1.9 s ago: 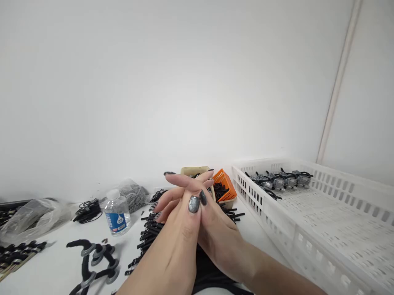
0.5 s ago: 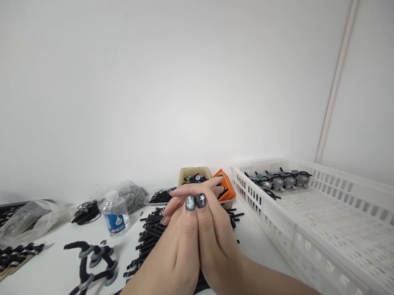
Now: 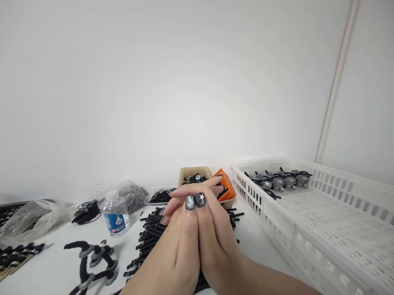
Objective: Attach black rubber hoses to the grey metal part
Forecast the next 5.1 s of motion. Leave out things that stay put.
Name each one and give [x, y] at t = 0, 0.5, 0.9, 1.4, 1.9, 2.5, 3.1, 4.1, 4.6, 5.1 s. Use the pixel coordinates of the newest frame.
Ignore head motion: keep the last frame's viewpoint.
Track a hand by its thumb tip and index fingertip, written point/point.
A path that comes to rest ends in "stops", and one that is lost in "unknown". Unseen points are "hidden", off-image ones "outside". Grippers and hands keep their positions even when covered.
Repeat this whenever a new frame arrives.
right hand: [196, 198]/[169, 198] [198, 194]/[164, 200] [201, 192]/[160, 199] [202, 192]/[159, 198] [202, 193]/[157, 198] [199, 195]/[157, 200] [196, 196]/[160, 202] [198, 193]/[157, 204] [198, 192]/[156, 205] [198, 191]/[156, 201]

